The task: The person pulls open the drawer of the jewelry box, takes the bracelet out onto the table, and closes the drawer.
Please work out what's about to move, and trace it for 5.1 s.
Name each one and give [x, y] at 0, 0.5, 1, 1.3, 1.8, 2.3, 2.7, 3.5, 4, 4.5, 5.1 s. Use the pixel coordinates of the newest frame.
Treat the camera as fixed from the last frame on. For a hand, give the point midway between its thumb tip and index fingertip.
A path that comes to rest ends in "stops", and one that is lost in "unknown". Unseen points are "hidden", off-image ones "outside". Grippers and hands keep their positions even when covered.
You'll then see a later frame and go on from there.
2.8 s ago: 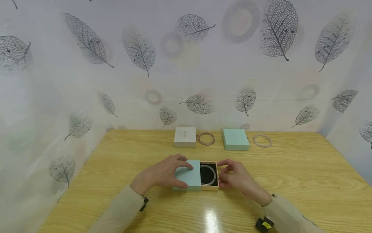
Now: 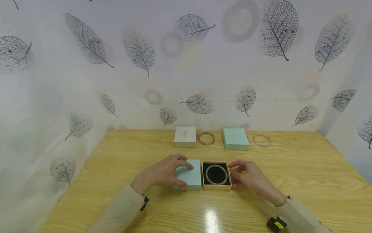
pale translucent bracelet: [216, 175] [216, 175] [216, 174] [216, 174] [216, 172] [220, 172] [225, 172] [238, 167] [243, 167] stops
right hand: [230, 172] [225, 168] [222, 170] [222, 168] [220, 163] [226, 164] [230, 165] [245, 161] [250, 161] stops

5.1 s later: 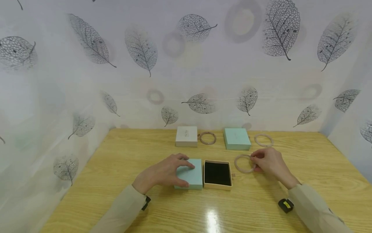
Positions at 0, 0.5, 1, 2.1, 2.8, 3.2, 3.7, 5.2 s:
right hand: [251, 160] [250, 160] [250, 161] [249, 159] [233, 172] [230, 171] [229, 170] [223, 170]

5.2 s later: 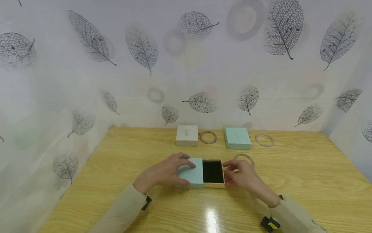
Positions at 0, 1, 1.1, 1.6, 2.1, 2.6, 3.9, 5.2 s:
right hand: [224, 170] [221, 170] [220, 170] [218, 170] [217, 170] [216, 170] [213, 170] [211, 169]

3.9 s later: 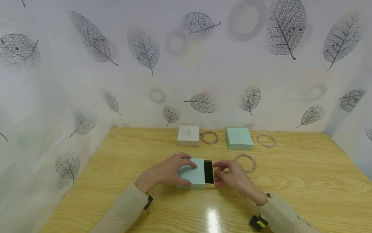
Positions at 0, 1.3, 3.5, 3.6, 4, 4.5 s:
right hand: [215, 170] [212, 170] [206, 169] stops

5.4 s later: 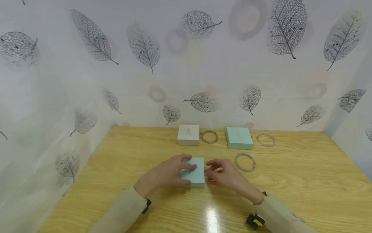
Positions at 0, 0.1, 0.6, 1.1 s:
right hand: [207, 169] [210, 170] [239, 173] unknown

